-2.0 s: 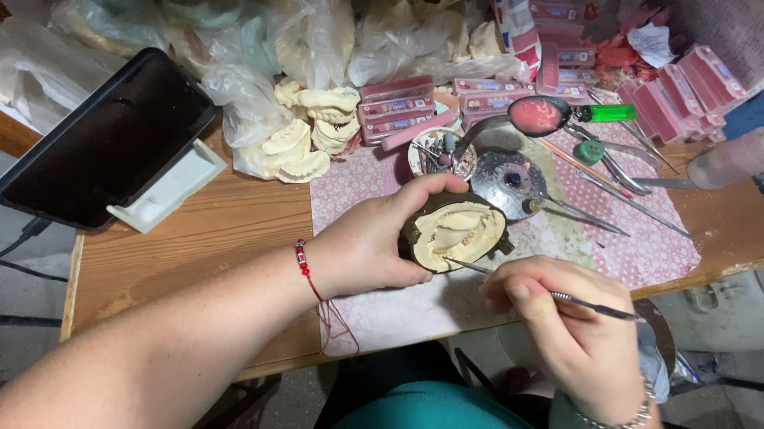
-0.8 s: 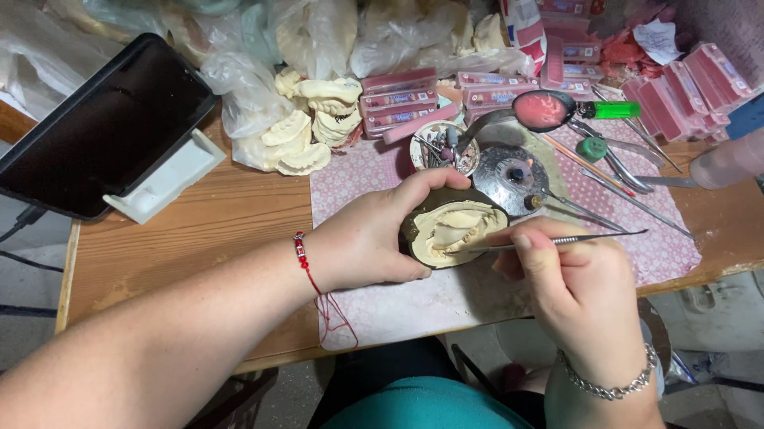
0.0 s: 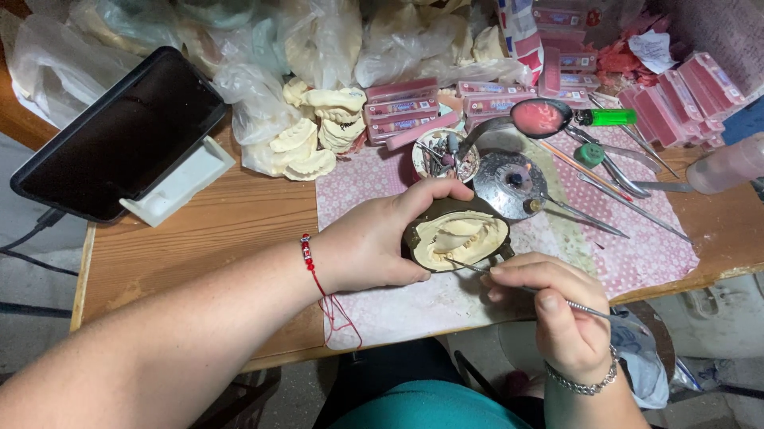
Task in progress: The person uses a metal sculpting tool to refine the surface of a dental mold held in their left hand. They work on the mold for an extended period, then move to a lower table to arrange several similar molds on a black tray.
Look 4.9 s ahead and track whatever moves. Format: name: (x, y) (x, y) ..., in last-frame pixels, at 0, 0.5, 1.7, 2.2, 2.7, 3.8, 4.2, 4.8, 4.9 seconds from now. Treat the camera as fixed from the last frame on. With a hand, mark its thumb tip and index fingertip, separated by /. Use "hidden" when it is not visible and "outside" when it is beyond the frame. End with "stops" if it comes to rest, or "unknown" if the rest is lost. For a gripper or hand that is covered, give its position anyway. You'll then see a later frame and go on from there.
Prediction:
metal sculpting tool: (540, 291) (547, 290) (612, 220) (608, 217) (609, 217) stops
left hand: (437, 276)/(466, 197) (436, 276)/(469, 202) (429, 279)/(447, 191) (424, 270)/(469, 196) (424, 273)/(470, 198) (426, 271)/(471, 196) (426, 272)/(471, 192) stops
right hand: (546, 296)/(496, 281) (555, 292)/(514, 280) (634, 214)/(592, 199) (632, 213)/(595, 203) (633, 218)/(596, 204) stops

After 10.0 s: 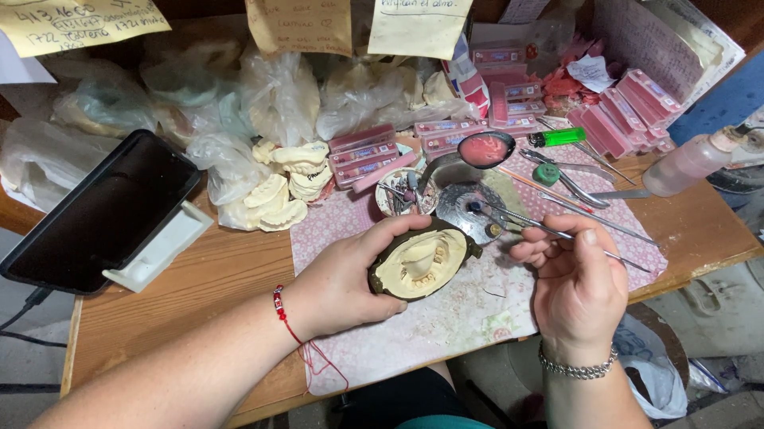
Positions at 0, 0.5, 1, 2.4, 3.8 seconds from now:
right hand: (584, 233)/(552, 224) (584, 234)/(554, 223) (584, 234)/(553, 223) (583, 233)/(553, 224) (599, 232)/(557, 223)

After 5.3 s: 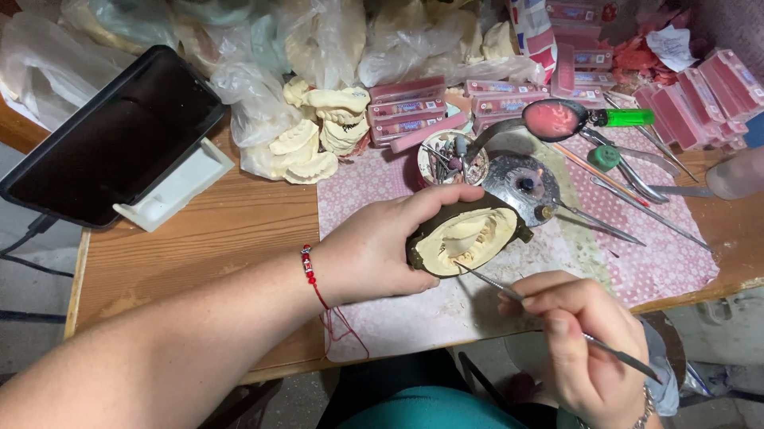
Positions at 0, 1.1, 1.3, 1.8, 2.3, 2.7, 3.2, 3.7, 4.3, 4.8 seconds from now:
metal sculpting tool: (556, 318) (543, 300) (535, 299) (531, 267) (549, 266) (552, 309) (560, 294) (557, 295) (549, 307) (541, 327)
right hand: (560, 315)/(533, 310) (514, 290)/(494, 301) (513, 298)/(488, 289) (510, 262)/(491, 263) (525, 255)/(498, 264) (553, 308)/(514, 291) (561, 289)/(531, 280) (559, 289)/(526, 283) (551, 303)/(515, 289) (543, 327)/(507, 309)

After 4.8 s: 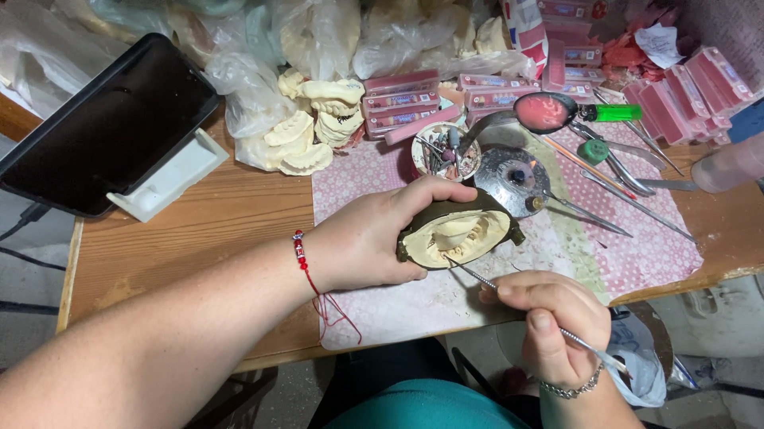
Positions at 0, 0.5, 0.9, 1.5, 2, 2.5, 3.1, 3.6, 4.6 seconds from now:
metal sculpting tool: (537, 315) (556, 321) (543, 321) (558, 328) (614, 214) (615, 217) stops
left hand: (433, 270)/(470, 198) (432, 271)/(472, 197) (425, 271)/(474, 202) (434, 274)/(471, 196) (435, 263)/(462, 182) (420, 291)/(471, 177) (415, 293)/(478, 192) (420, 285)/(476, 178) (420, 275)/(473, 171)
right hand: (539, 314)/(503, 299) (565, 320)/(524, 310) (538, 318)/(502, 300) (564, 331)/(525, 318) (638, 207)/(612, 202) (644, 211)/(600, 201) (648, 213)/(601, 201) stops

